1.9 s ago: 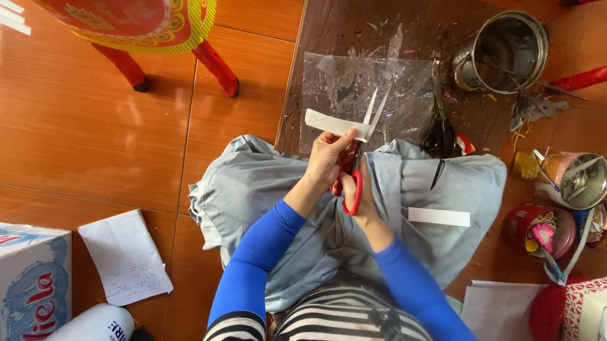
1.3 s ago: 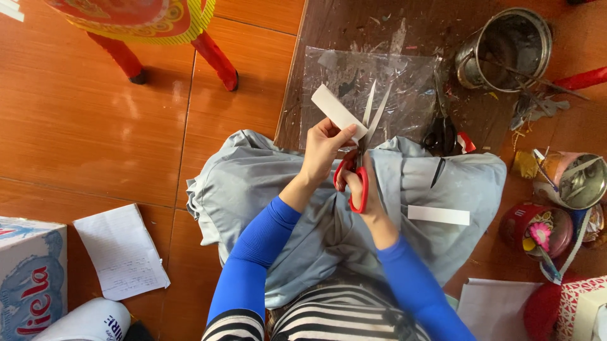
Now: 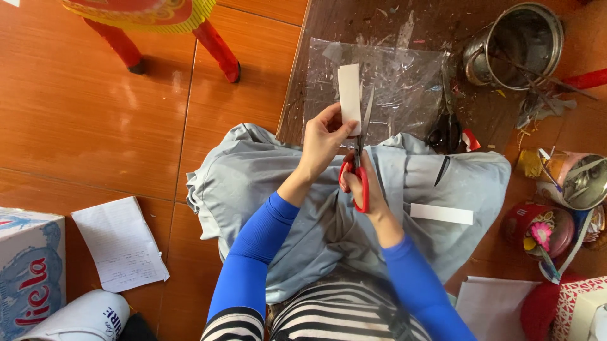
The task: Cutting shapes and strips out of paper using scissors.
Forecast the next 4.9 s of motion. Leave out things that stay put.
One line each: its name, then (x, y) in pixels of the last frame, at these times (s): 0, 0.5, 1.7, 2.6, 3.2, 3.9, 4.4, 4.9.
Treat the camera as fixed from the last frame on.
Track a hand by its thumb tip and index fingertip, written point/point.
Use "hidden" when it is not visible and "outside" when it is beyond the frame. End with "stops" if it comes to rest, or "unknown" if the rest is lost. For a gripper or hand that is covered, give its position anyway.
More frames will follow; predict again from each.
red-handled scissors: (358, 148) (357, 156) (357, 155) (353, 158) (357, 152) (361, 148) (369, 152) (371, 145)
white paper strip: (350, 99) (354, 102) (351, 117) (347, 129) (350, 131) (358, 139) (347, 125) (346, 122)
left hand: (353, 122)/(352, 106) (350, 129)/(347, 103) (347, 116)/(345, 106) (345, 118)/(344, 107) (351, 125)/(349, 111) (357, 123)/(358, 116) (349, 119)/(349, 113) (341, 119)/(341, 117)
right hand: (345, 174)/(346, 162) (347, 176)/(349, 170) (343, 174)/(345, 169) (339, 178)/(341, 172) (344, 172)/(348, 168) (345, 162)/(346, 155) (365, 167)/(367, 162) (370, 164)/(370, 158)

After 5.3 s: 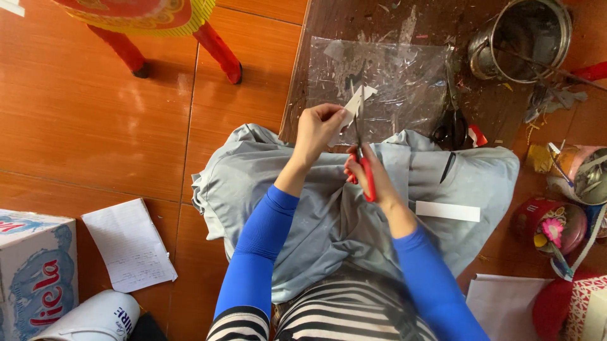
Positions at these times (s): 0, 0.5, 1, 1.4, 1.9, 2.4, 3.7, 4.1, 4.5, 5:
left hand: (344, 111)/(346, 111) (345, 116)/(349, 117) (349, 115)/(348, 121) (347, 117)/(345, 123) (349, 120)/(347, 126) (348, 114)/(346, 119) (348, 119)/(347, 124) (351, 120)/(349, 123) stops

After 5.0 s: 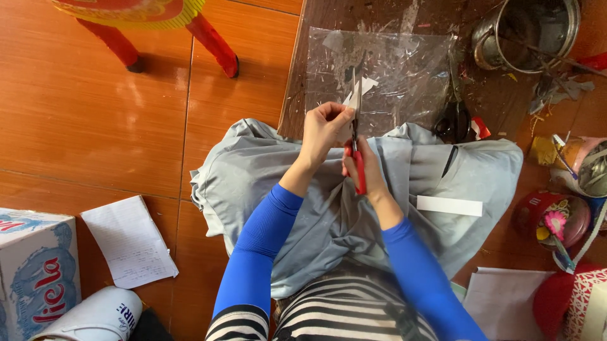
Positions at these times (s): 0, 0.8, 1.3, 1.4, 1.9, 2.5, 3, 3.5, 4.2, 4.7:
white paper strip: (350, 110) (351, 110) (355, 95) (350, 90) (351, 89) (350, 83) (359, 88) (355, 84) (353, 82) (357, 87)

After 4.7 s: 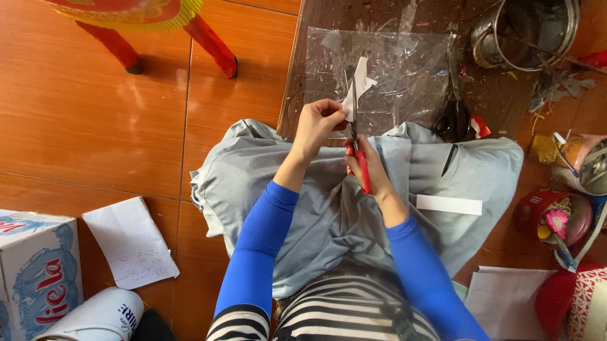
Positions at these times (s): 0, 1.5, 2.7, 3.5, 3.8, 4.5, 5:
white paper strip: (357, 88) (349, 78) (356, 85) (354, 84) (353, 85) (353, 84) (359, 88)

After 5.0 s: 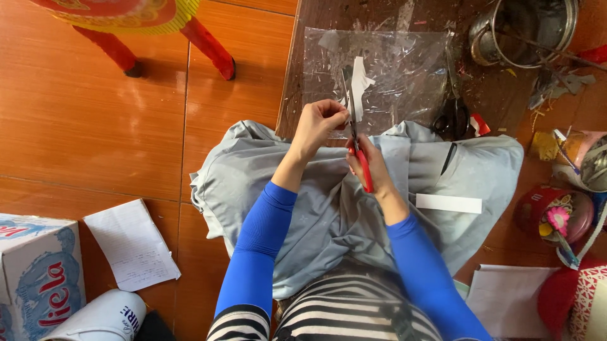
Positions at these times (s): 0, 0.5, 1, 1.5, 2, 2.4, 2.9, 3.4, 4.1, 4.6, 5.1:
red-handled scissors: (355, 133) (380, 107) (369, 96) (378, 95) (383, 96) (364, 115) (344, 117) (345, 122) (356, 130) (344, 116) (347, 118)
white paper strip: (358, 89) (354, 82) (345, 92) (338, 101) (329, 96) (322, 85) (330, 90) (331, 92) (338, 97) (350, 98) (354, 98)
left hand: (346, 112)/(346, 115) (345, 105)/(345, 110) (346, 103)/(345, 100) (337, 100)/(335, 102) (319, 90)/(319, 96) (311, 86)/(310, 91) (321, 90)/(319, 93) (320, 89)/(318, 93) (318, 84)/(319, 81) (328, 91)/(330, 92) (332, 96)/(335, 95)
right hand: (345, 156)/(348, 148) (357, 123)/(364, 113) (349, 122)/(358, 105) (357, 114)/(366, 99) (362, 113)/(371, 100) (350, 133)/(354, 118) (337, 138)/(339, 126) (333, 144)/(334, 131) (353, 146)/(353, 137) (339, 136)/(340, 126) (339, 140)/(341, 132)

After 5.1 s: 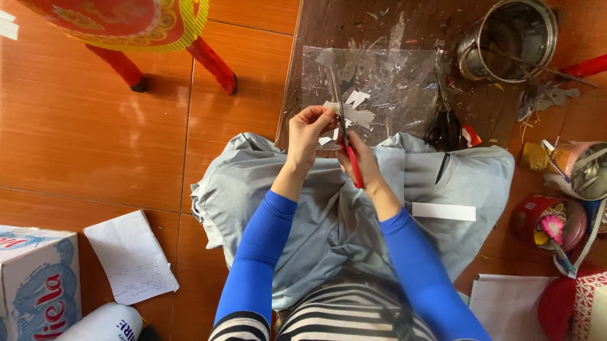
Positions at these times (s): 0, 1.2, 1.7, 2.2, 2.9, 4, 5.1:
red-handled scissors: (343, 132) (394, 153) (593, 197) outside (395, 146) (385, 136) (336, 155)
white paper strip: (350, 114) (395, 137) outside hidden hidden hidden hidden
white paper strip: (444, 211) (444, 211) (444, 211) (428, 223) (369, 135) (343, 128) (307, 103)
left hand: (329, 111)/(332, 111) (322, 117)/(321, 116) (389, 178)/(397, 164) (421, 224)/(421, 212) (334, 142)/(336, 148) (333, 137)/(342, 122) (314, 113)/(317, 118)
right hand: (337, 153)/(339, 145) (383, 144)/(404, 125) outside outside/(587, 189) (383, 143)/(401, 131) (382, 143)/(370, 138) (329, 167)/(329, 160)

